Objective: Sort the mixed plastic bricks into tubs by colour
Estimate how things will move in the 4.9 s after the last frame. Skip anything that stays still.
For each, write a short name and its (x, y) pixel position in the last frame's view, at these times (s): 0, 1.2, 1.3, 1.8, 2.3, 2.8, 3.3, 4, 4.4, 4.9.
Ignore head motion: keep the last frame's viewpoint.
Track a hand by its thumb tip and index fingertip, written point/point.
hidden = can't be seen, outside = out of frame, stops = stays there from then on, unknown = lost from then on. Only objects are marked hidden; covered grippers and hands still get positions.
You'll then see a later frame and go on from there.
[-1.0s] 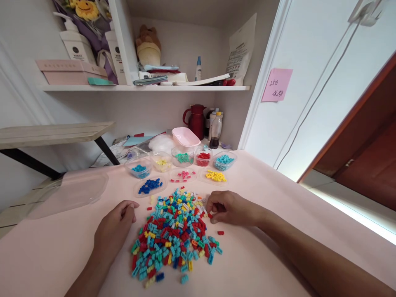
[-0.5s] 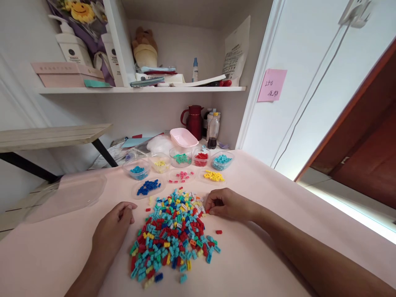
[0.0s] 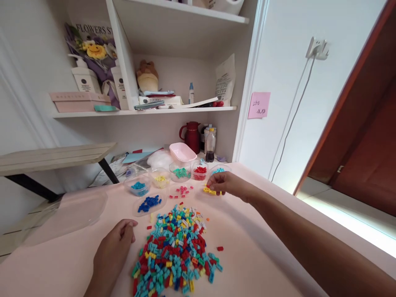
small red brick: (220, 248) (220, 248) (220, 248) (220, 248) (216, 244) (212, 224) (211, 225) (208, 215) hidden hidden
right hand: (210, 188)/(209, 188) (221, 223)/(217, 225) (218, 218)/(214, 222) (228, 241)/(225, 236) (225, 251)/(225, 242) (218, 226)/(216, 225) (217, 228)/(209, 222) (212, 218)/(211, 217) (212, 215)/(213, 214) (211, 224)/(205, 221)

